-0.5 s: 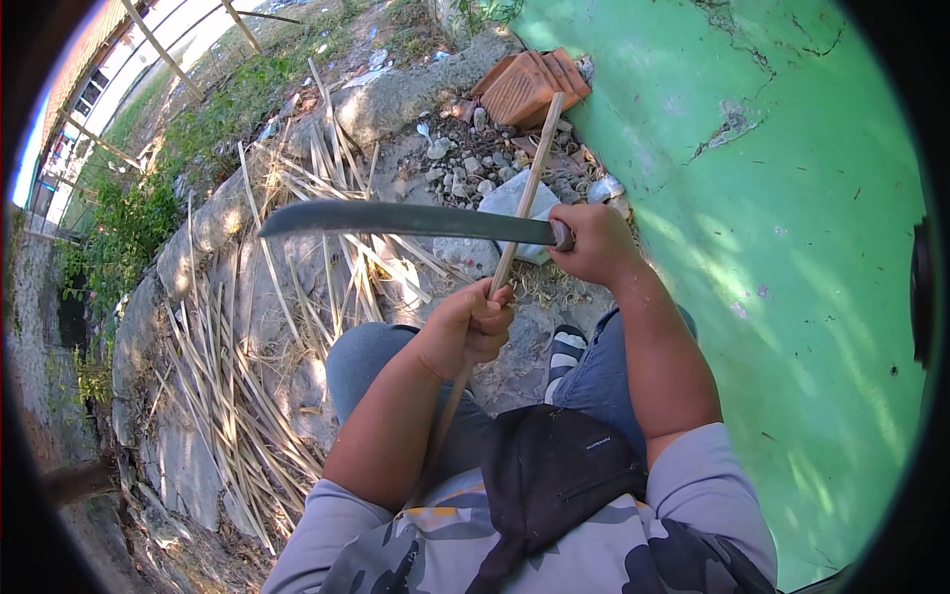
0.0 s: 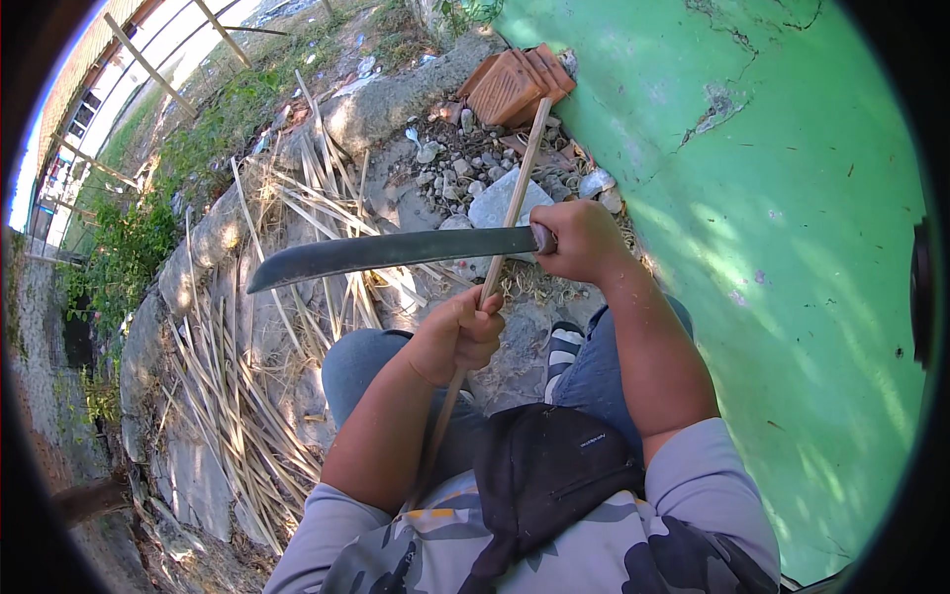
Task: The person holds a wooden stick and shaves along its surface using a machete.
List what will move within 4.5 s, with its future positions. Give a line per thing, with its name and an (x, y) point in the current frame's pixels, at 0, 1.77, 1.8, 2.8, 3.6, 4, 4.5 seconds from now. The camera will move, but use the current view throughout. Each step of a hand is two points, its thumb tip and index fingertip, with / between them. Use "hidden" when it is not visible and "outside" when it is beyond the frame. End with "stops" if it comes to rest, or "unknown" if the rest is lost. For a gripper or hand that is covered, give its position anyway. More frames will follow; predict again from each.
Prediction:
machete with dark blade: (416, 248) (454, 153) (455, 144) (572, 99) (539, 108) (574, 91) (607, 106)
long wooden stick: (485, 297) (488, 309) (487, 307) (487, 293) (490, 303) (496, 317) (501, 347)
left hand: (482, 317)/(483, 307) (496, 334)/(495, 313) (495, 333)/(494, 312) (490, 332)/(488, 310) (496, 312)/(503, 314) (504, 321)/(502, 311) (424, 505)/(408, 504)
right hand: (540, 238)/(547, 224) (536, 230)/(543, 223) (536, 226)/(543, 219) (579, 187)/(588, 190) (523, 189)/(537, 203) (540, 188)/(554, 198) (558, 188)/(571, 200)

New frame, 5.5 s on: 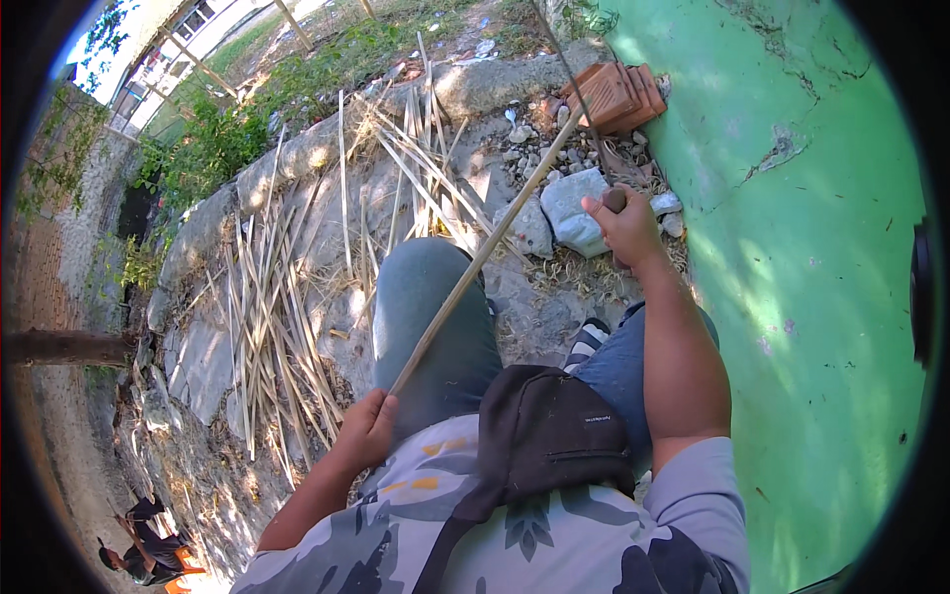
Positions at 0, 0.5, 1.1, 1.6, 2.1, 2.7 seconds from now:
machete with dark blade: (580, 99) (448, 224) (453, 194) (498, 131) (473, 197) (465, 215)
long wooden stick: (478, 263) (485, 255) (478, 223) (474, 222) (499, 241) (497, 264)
left hand: (395, 398)/(393, 408) (411, 362)/(408, 367) (419, 378)/(406, 373) (439, 295)/(448, 306) (487, 294)/(481, 300) (497, 313)/(492, 307)
right hand: (583, 198)/(599, 209) (534, 257)/(543, 245) (540, 249)/(545, 238) (557, 219)/(570, 214) (555, 250)/(560, 239) (550, 257)/(553, 248)

